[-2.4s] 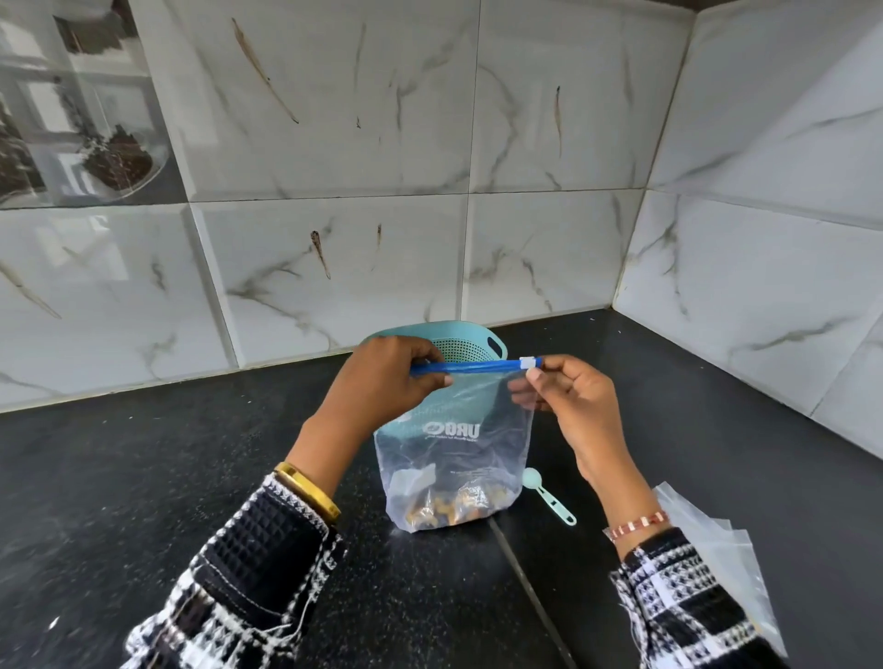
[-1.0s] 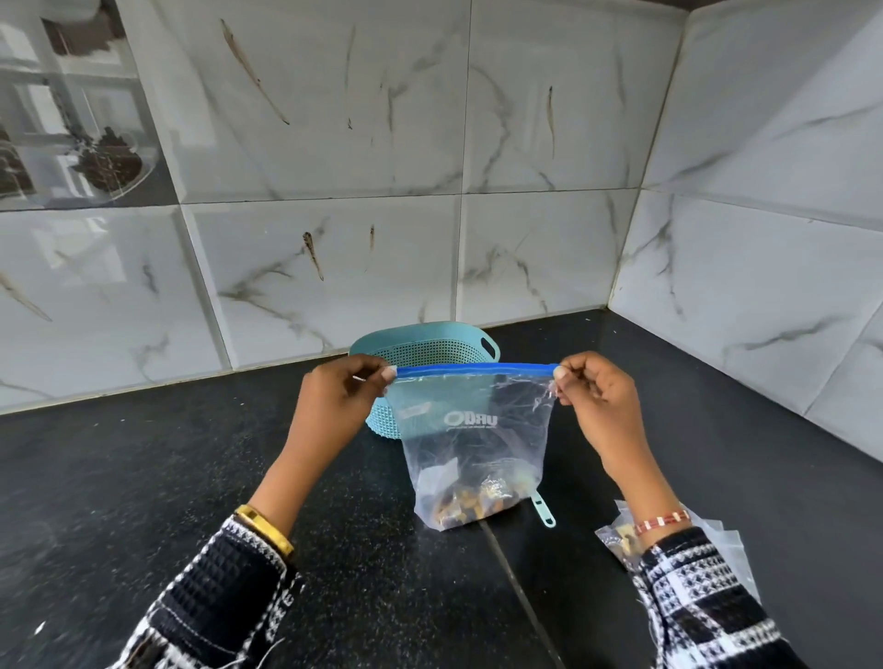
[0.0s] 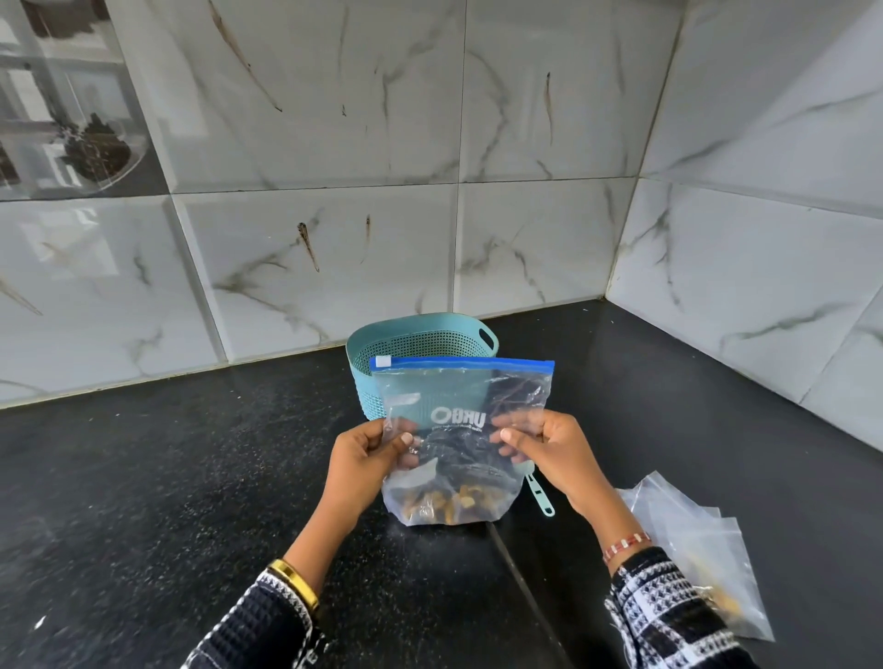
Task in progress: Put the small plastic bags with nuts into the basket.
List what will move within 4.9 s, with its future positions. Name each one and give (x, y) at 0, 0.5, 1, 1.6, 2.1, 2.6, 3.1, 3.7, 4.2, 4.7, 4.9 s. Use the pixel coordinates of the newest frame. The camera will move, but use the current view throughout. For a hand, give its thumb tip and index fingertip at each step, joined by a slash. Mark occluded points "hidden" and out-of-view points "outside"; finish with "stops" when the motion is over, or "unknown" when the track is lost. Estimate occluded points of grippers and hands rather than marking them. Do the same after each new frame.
large clear zip bag with blue seal: (455, 441) (448, 474) (443, 473) (443, 472) (447, 466) (436, 346) (413, 319) (418, 357) stops
left hand: (404, 441)/(414, 428) (392, 457)/(402, 455) (371, 458)/(376, 460) (396, 468)/(384, 430) (404, 453)/(387, 470) (392, 336)/(380, 351) (384, 319)/(370, 302) (381, 357)/(375, 334) (369, 341)/(371, 333) (399, 326)/(383, 310) (448, 333)/(433, 311)
right hand: (505, 436)/(492, 423) (519, 445)/(512, 452) (521, 434)/(500, 441) (499, 440)/(507, 416) (486, 453)/(486, 444) (478, 341)/(478, 330) (454, 316)/(455, 306) (450, 337)/(448, 340) (451, 334)/(447, 342) (450, 319)/(455, 310) (471, 316)/(476, 309)

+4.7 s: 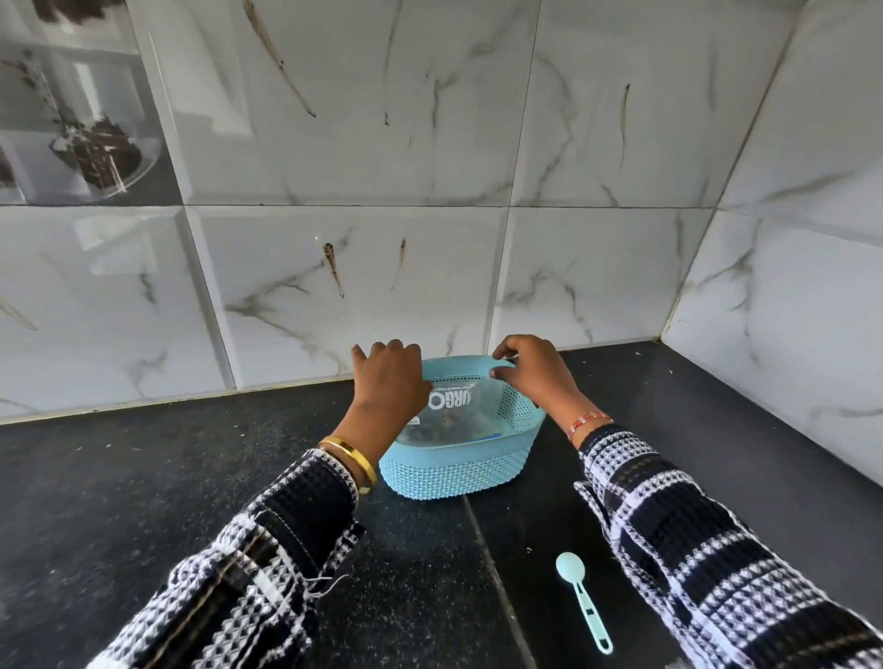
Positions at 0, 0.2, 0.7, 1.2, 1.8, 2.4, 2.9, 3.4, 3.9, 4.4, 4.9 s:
small clear bag of nuts: outside outside outside outside outside outside (738, 659) (601, 492) (522, 364) (491, 412) (491, 416)
left hand: (431, 377)/(413, 354) (491, 398)/(474, 366) (716, 587)/(692, 535) outside/(733, 634) outside (708, 590)/(742, 639) (709, 577)/(717, 614) (572, 434)/(582, 463) (473, 382)/(479, 367) (465, 411)/(466, 387) (470, 410)/(473, 392)
right hand: (491, 371)/(497, 358) (519, 374)/(525, 365) (713, 549)/(719, 547) outside outside (788, 637)/(791, 647) (733, 587)/(723, 576) (607, 450)/(617, 452) (540, 341)/(541, 337) (513, 388)/(505, 394) (516, 392)/(507, 386)

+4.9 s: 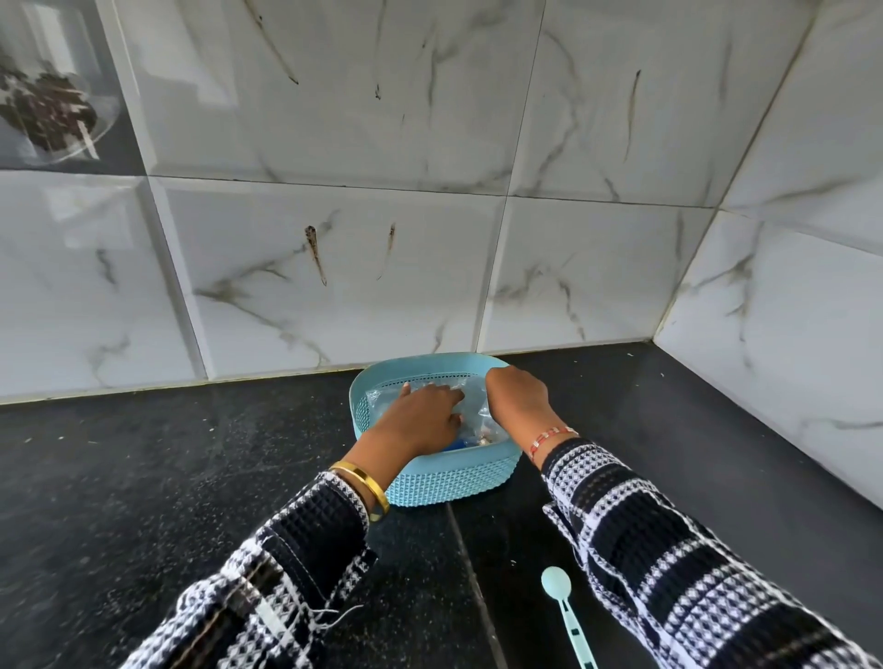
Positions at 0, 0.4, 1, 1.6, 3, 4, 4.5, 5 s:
small clear bag of nuts: (479, 418) (486, 415) (509, 412) stops
small clear bags of nuts, bunched together: hidden hidden hidden outside outside (638, 602) (560, 458) (496, 389)
left hand: (456, 413)/(461, 393) (455, 416)/(458, 399) (567, 464)/(569, 424) outside/(728, 660) outside (637, 564)/(652, 566) (508, 427)/(512, 419) (429, 398)/(430, 371)
right hand: (506, 394)/(497, 388) (519, 381)/(508, 374) (613, 423)/(619, 424) outside outside (674, 587)/(671, 611) (578, 422)/(578, 437) (508, 376)/(509, 382)

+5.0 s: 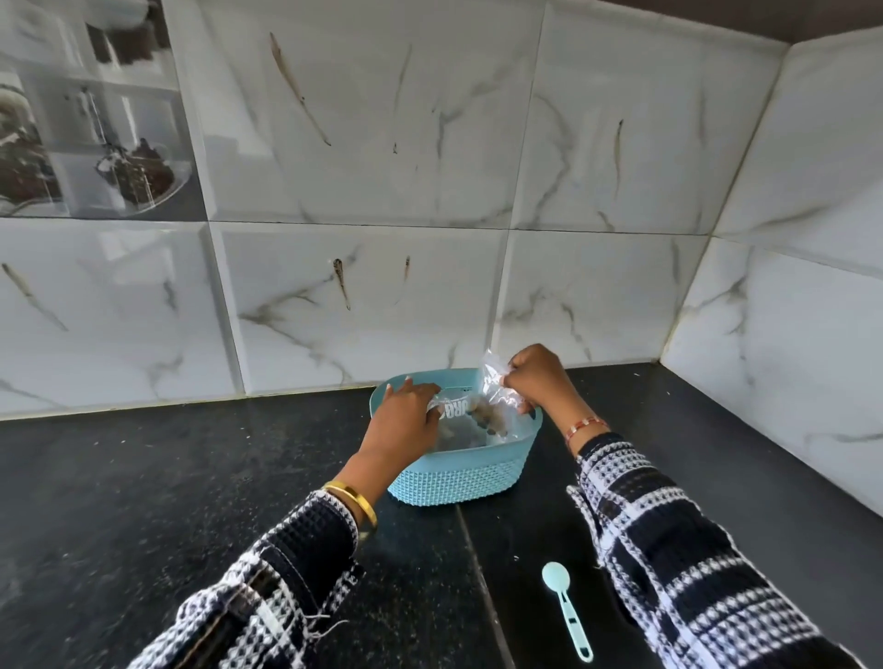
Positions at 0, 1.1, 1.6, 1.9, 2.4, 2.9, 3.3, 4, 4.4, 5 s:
small clear bags of nuts, bunched together: (497, 396) (490, 429) (522, 437) stops
teal plastic basket: (455, 440) (455, 440) (455, 440) (460, 441) (487, 451) stops
light teal measuring spoon: (567, 608) (567, 608) (567, 608) (567, 608) (567, 608) (567, 611) (549, 634) (546, 637) (539, 595) (529, 535)
left hand: (438, 404)/(439, 382) (447, 419)/(448, 396) (415, 409)/(409, 375) (408, 420)/(380, 385) (429, 430)/(409, 394) (519, 561)/(530, 530) (519, 595)/(531, 539) (526, 610)/(545, 583) (519, 574)/(526, 539) (518, 563)/(507, 505)
right hand: (509, 386)/(510, 391) (515, 399)/(508, 394) (525, 397)/(528, 386) (541, 418)/(536, 408) (570, 406)/(572, 431) (540, 574)/(570, 591) (538, 614)/(552, 620) (545, 639)/(534, 594) (541, 584)/(538, 577) (544, 529)/(541, 533)

